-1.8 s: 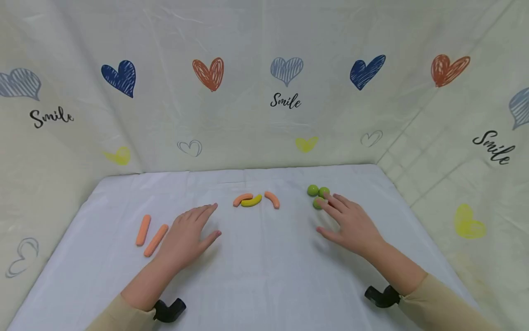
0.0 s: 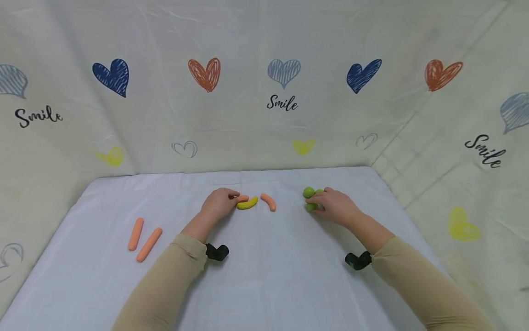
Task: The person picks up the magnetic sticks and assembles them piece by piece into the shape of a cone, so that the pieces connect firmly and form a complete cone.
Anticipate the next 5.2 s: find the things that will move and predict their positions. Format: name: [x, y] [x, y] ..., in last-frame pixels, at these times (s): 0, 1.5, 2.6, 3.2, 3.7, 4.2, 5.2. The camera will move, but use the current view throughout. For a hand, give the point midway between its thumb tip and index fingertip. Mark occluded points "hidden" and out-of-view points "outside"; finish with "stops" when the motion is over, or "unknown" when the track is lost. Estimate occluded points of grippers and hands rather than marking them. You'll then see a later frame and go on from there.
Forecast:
curved pink magnetic stick: [240, 199] [234, 229] [236, 237] stops
green magnetic ball: [312, 206] [268, 229] [252, 231] stops
left hand: [246, 198] [245, 227] [246, 236] stops
right hand: [319, 210] [274, 231] [258, 233] [269, 218] [277, 204] [272, 198] [269, 204]

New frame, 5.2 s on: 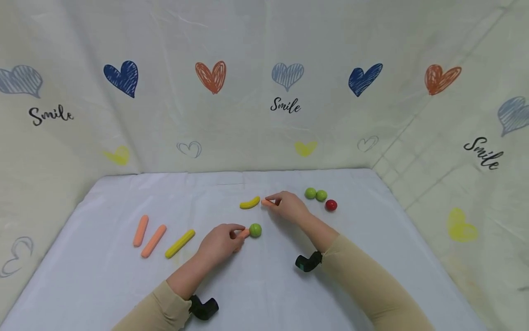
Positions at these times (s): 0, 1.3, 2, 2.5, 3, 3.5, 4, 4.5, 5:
curved pink magnetic stick: [241, 236] [241, 235] [238, 244] [240, 248] [250, 261] stops
curved pink magnetic stick: [269, 204] [270, 226] [273, 227] [273, 226] [259, 223] stops
green magnetic ball: [255, 230] [256, 230] [257, 229] [257, 228] [250, 237] stops
left hand: [251, 235] [252, 235] [268, 229] [270, 231] [264, 233] [261, 227] [263, 221] [269, 219] [269, 221]
right hand: [272, 204] [273, 225] [284, 234] [285, 232] [270, 223] [268, 220] [278, 212] [310, 192] [316, 190]

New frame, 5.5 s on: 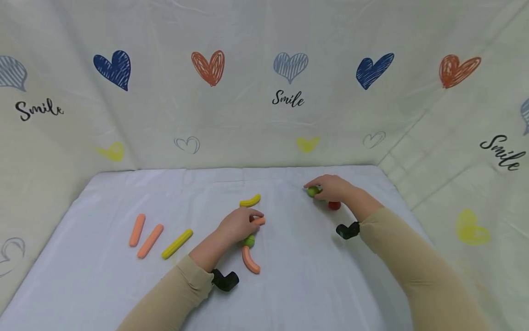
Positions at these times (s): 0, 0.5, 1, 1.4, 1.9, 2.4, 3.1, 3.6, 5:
curved pink magnetic stick: [249, 262] [249, 262] [249, 261] [249, 261] [249, 262] [249, 262] [261, 265] [269, 266] [269, 267]
curved pink magnetic stick: [255, 222] [256, 223] [256, 222] [256, 222] [257, 222] [257, 222] [253, 227] [242, 236] [239, 238]
green magnetic ball: [249, 241] [249, 241] [248, 241] [248, 239] [249, 240] [249, 241] [253, 245] [252, 254] [251, 257]
green magnetic ball: [312, 191] [310, 189] [296, 201] [279, 217] [272, 220] [272, 221] [268, 219] [249, 222] [246, 224]
left hand: [269, 222] [269, 222] [269, 223] [269, 222] [269, 222] [270, 221] [266, 224] [253, 236] [251, 240]
right hand: [317, 193] [316, 191] [301, 204] [284, 219] [277, 223] [280, 221] [276, 218] [258, 220] [257, 206]

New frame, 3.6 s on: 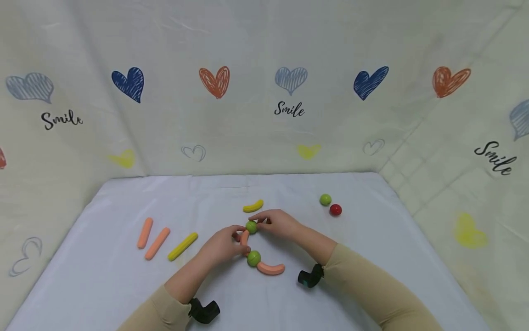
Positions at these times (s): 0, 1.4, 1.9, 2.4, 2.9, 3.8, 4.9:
curved yellow magnetic stick: [254, 207] [253, 207] [250, 204] [251, 202] [260, 206] [263, 222] [263, 222]
left hand: [255, 241] [253, 245] [252, 244] [252, 244] [253, 244] [253, 244] [261, 227]
right hand: [260, 225] [260, 212] [257, 208] [257, 205] [267, 209] [268, 219] [271, 224]

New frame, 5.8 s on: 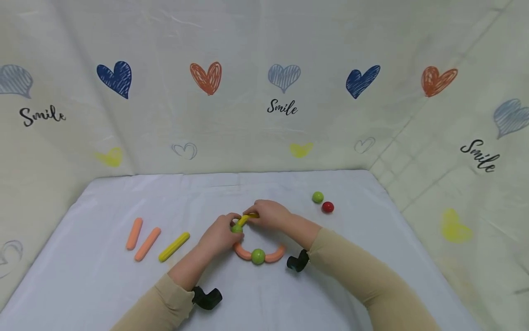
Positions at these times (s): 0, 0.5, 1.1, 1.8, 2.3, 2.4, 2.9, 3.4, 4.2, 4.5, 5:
green magnetic ball: [317, 198] [317, 198] [317, 198] [317, 198] [317, 196] [317, 196] [314, 194] [304, 194] [267, 219] [262, 218] [261, 216]
left hand: [249, 227] [247, 226] [250, 217] [256, 218] stops
right hand: [253, 220] [251, 218] [271, 204] [318, 192] [321, 197] [321, 197] [319, 195] [310, 197] [272, 222] [267, 221] [266, 218]

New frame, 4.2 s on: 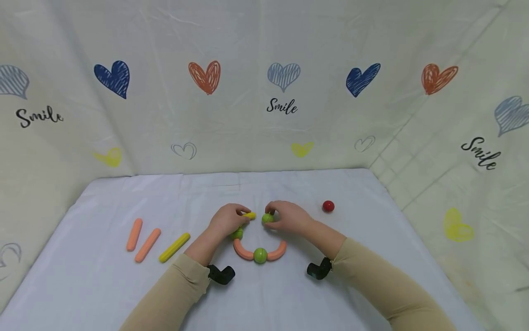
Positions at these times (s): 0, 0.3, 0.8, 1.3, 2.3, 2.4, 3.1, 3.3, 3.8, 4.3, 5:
curved pink magnetic stick: [279, 253] [279, 253] [279, 253] [278, 253] [277, 253] [278, 253] [275, 245] [274, 245] [273, 242] [274, 240] [270, 229]
curved pink magnetic stick: [241, 251] [241, 251] [241, 251] [241, 251] [241, 252] [242, 252] [244, 252] [244, 251] [244, 253] [248, 255] [259, 257]
curved yellow magnetic stick: [247, 216] [247, 216] [247, 216] [247, 216] [247, 216] [248, 216] [252, 218] [252, 219] [253, 220] [252, 221] [243, 227]
green magnetic ball: [260, 256] [261, 256] [260, 256] [260, 255] [260, 256] [261, 256] [262, 255] [262, 255] [263, 255] [268, 253] [275, 245]
green magnetic ball: [237, 234] [237, 234] [237, 234] [237, 234] [237, 234] [238, 234] [240, 236] [239, 235] [239, 236] [240, 239] [241, 248]
green magnetic ball: [268, 219] [262, 218] [261, 216] [261, 216] [261, 217] [262, 217] [266, 222] [266, 223] [267, 224] [265, 222] [256, 220]
left hand: [256, 217] [256, 217] [256, 218] [256, 217] [256, 218] [257, 218] [261, 221] [261, 221] [262, 222] [260, 223] [252, 228]
right hand: [272, 222] [267, 221] [266, 218] [269, 220] [285, 255] [285, 255] [281, 248] [280, 246] [279, 245] [280, 239] [275, 231]

